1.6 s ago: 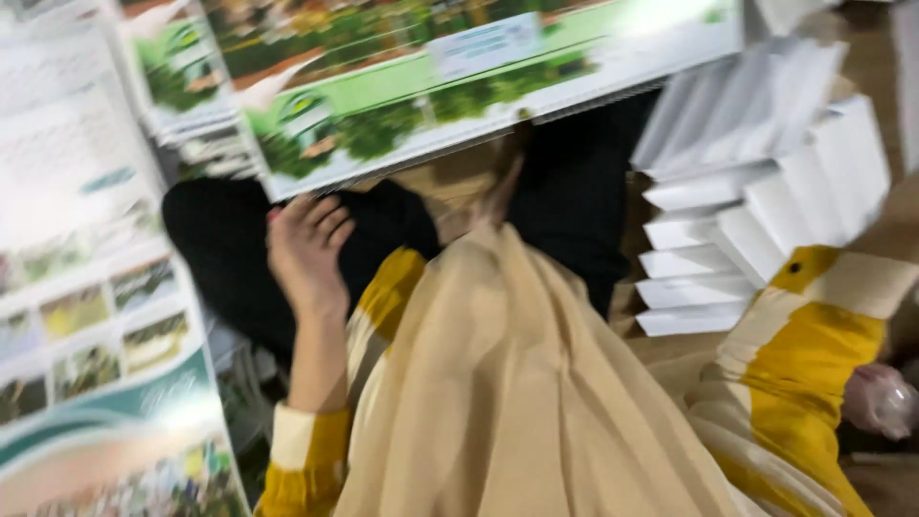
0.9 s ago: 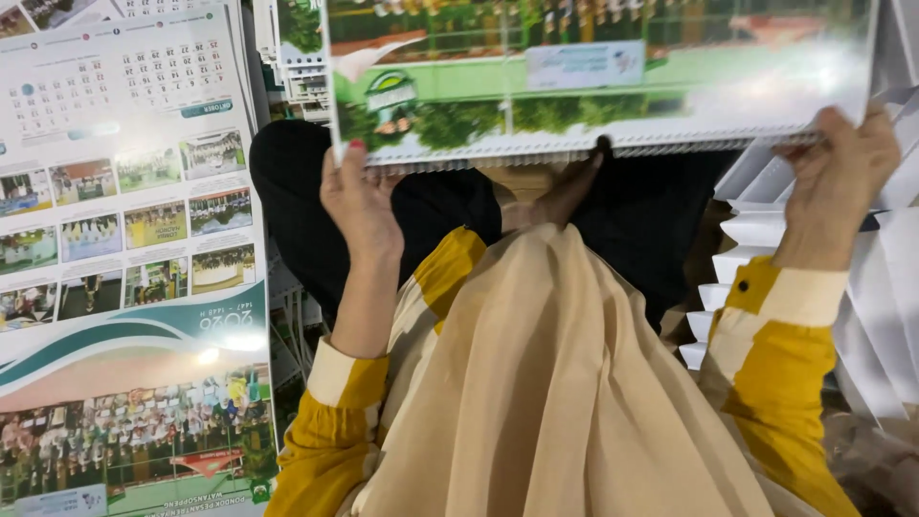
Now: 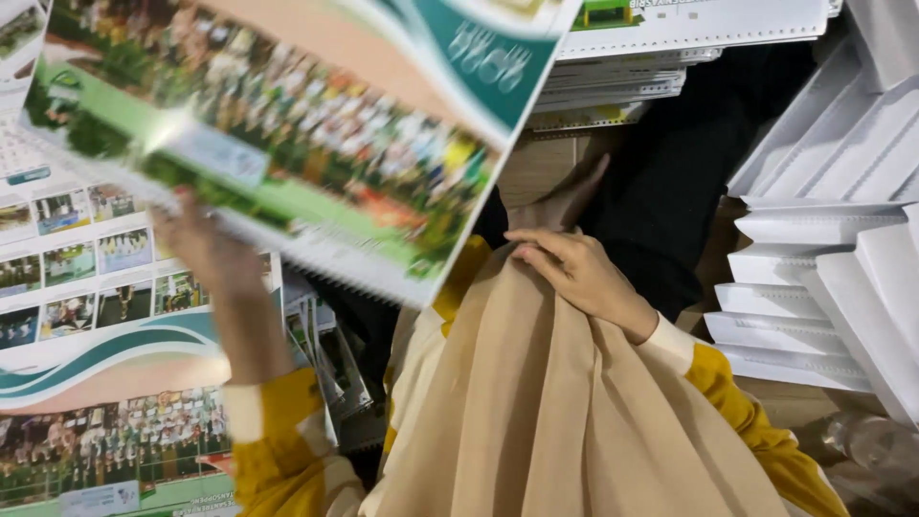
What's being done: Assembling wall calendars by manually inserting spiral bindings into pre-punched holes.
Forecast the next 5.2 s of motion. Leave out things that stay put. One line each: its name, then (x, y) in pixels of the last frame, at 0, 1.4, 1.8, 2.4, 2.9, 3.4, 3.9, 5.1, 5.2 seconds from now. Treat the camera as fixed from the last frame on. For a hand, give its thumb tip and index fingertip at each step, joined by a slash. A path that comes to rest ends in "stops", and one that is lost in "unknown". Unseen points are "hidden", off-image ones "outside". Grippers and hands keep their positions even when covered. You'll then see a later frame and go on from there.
spiral-bound wall calendar: (309, 108) (272, 50) stops
unbound set of hole-punched calendar pages: (689, 22) (689, 22) (689, 22) (689, 22) (689, 22) (689, 22) outside outside outside
right hand: (525, 248)/(507, 234) (618, 206)/(615, 179) outside unknown

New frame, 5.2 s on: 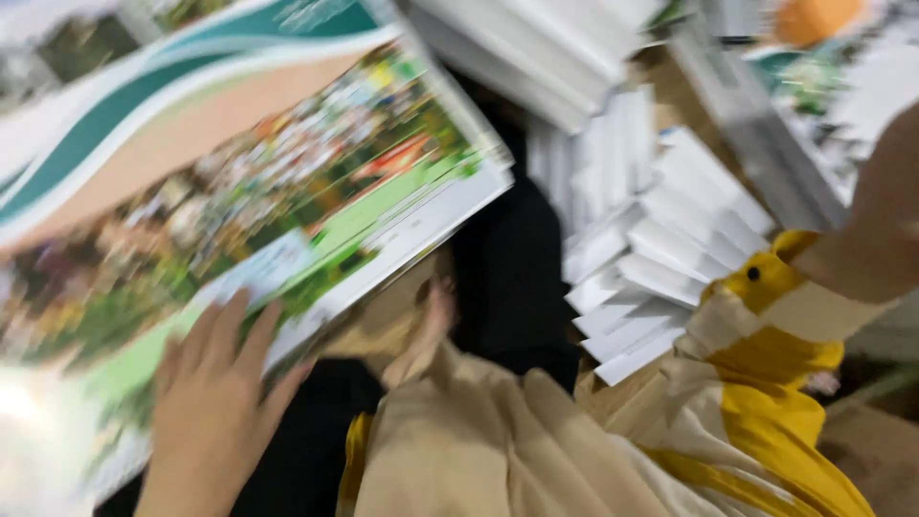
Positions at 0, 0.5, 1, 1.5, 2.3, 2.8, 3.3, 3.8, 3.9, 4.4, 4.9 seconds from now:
unbound set of hole-punched calendar pages: (215, 194) (217, 246) (250, 269) (218, 241) (216, 237) (208, 234) (153, 222) (229, 144) (216, 153) (112, 187) (200, 234)
left hand: (299, 372)/(274, 307) (382, 293)/(323, 245) (385, 271)/(381, 224) (372, 284)/(349, 279) (311, 293)/(349, 258) (318, 291)/(349, 257) (325, 287)/(350, 249) (324, 289)/(366, 234) (322, 291)/(371, 235) (299, 302)/(374, 231) (338, 269)/(363, 237)
right hand: (786, 164)/(885, 56) (449, 222)/(445, 184) (509, 183)/(506, 164) (502, 193)/(518, 164) (477, 205)/(491, 171) (486, 195)/(499, 167) (547, 182)/(560, 176) (762, 302)/outside (901, 249)/outside (616, 243)/(599, 244) (561, 159)/(574, 156)

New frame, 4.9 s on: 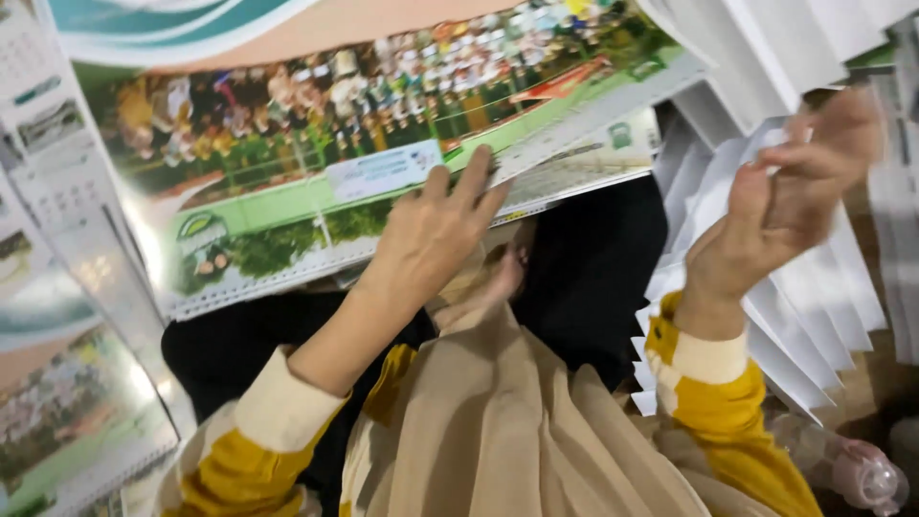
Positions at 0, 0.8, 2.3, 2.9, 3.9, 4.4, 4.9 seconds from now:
unbound set of hole-punched calendar pages: (359, 115) (359, 117) (331, 105) (332, 102) (333, 78) outside outside
left hand: (461, 197)/(499, 174) (502, 219)/(510, 189) (355, 145)/(369, 126) (355, 160)/(345, 125) (461, 153)/(492, 137) (511, 213)/(513, 181) (487, 161)/(521, 133)
right hand: (751, 159)/(769, 160) (622, 202)/(642, 178) (648, 200)/(675, 153) (637, 195)/(651, 160) (628, 170)/(631, 158) unknown

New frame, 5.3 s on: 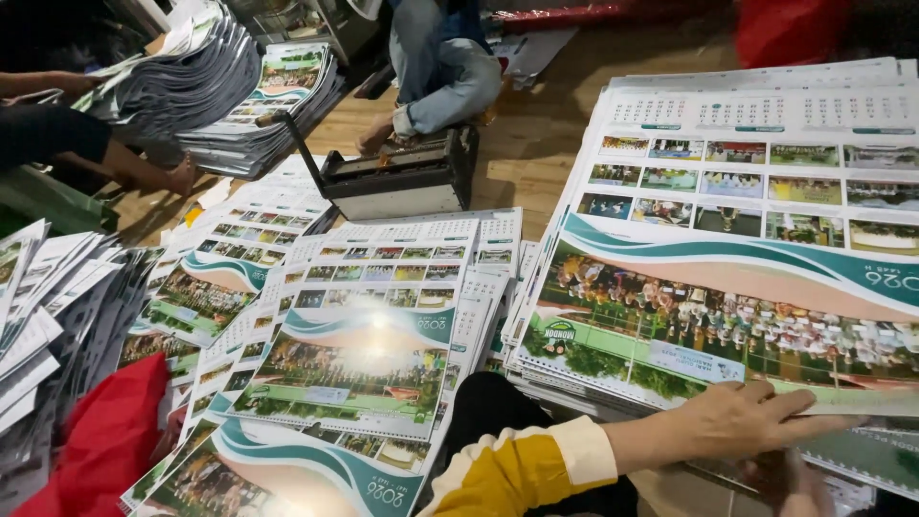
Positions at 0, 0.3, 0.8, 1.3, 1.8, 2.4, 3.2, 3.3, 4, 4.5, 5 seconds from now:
unbound set of hole-punched calendar pages: (740, 258) (751, 267) (736, 253) (742, 255) (720, 276) (738, 280) (691, 243) (681, 240) (710, 402) (709, 395) (719, 391)
left hand: (801, 412)/(848, 413) (787, 402)/(839, 407) (665, 328)/(677, 301) (706, 334)/(750, 343) (806, 457)/(809, 438) (809, 446)/(826, 433) (739, 235)/(757, 218) (732, 257)/(761, 239) outside (495, 351)/(475, 323) (524, 317)/(529, 331)
right hand: (775, 433)/(820, 421) (796, 453)/(798, 465) outside outside outside outside outside outside outside outside outside

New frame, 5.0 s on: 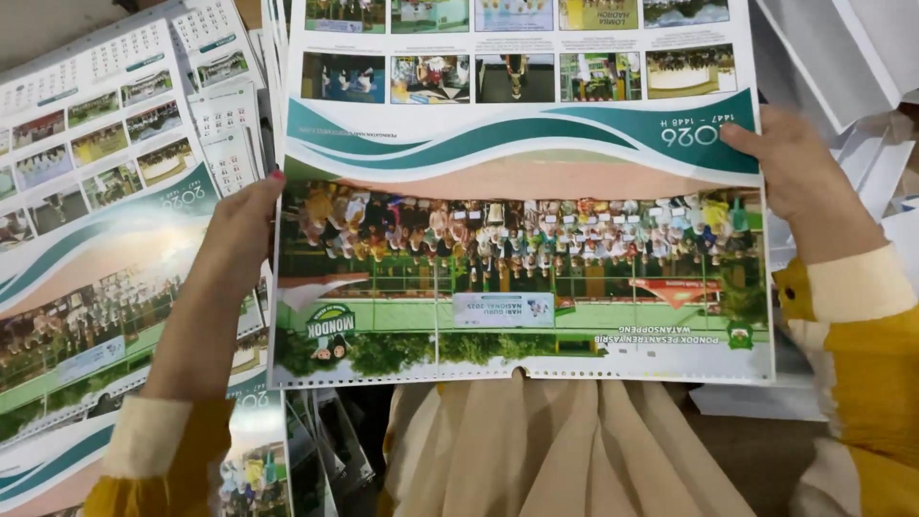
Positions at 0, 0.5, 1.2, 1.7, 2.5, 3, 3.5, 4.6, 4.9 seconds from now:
unbound set of hole-punched calendar pages: (520, 165) (536, 173) (533, 162) (542, 134) outside outside outside outside outside
left hand: (279, 175)/(300, 188) (331, 171)/(307, 126) (329, 158)/(315, 108) (308, 113)/(292, 53) outside outside outside (318, 171)/(293, 128) (322, 225)/(301, 187)
right hand: (720, 126)/(715, 123) (731, 132)/(737, 121) (748, 104)/(757, 66) (808, 41)/(826, 16) outside outside outside (732, 62)/(746, 36) (750, 144)/(752, 117)

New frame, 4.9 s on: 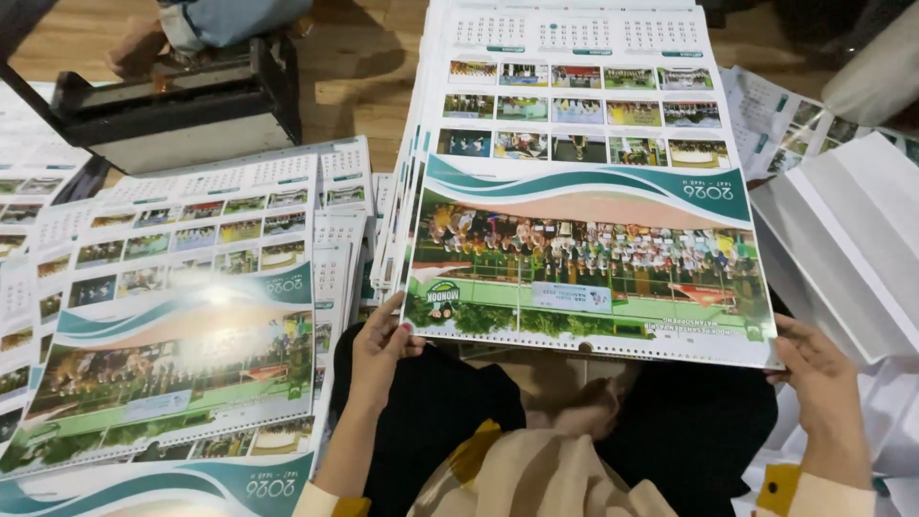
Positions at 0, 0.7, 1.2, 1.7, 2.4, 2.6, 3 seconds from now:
unbound set of hole-punched calendar pages: (582, 194) (577, 268) (555, 278) (547, 253) (562, 272) stops
white spiral binding wire: hidden hidden hidden hidden outside outside (865, 466)
left hand: (408, 326)/(399, 293) (414, 336)/(398, 309) (412, 340)/(397, 315) (436, 357)/(404, 330) (517, 415)/(518, 387) (518, 424)/(525, 395) (550, 429)/(558, 402)
right hand: (775, 343)/(776, 321) (774, 360)/(790, 340) (761, 360)/(781, 344) (815, 417)/(823, 401) outside outside (838, 473)/(879, 464)

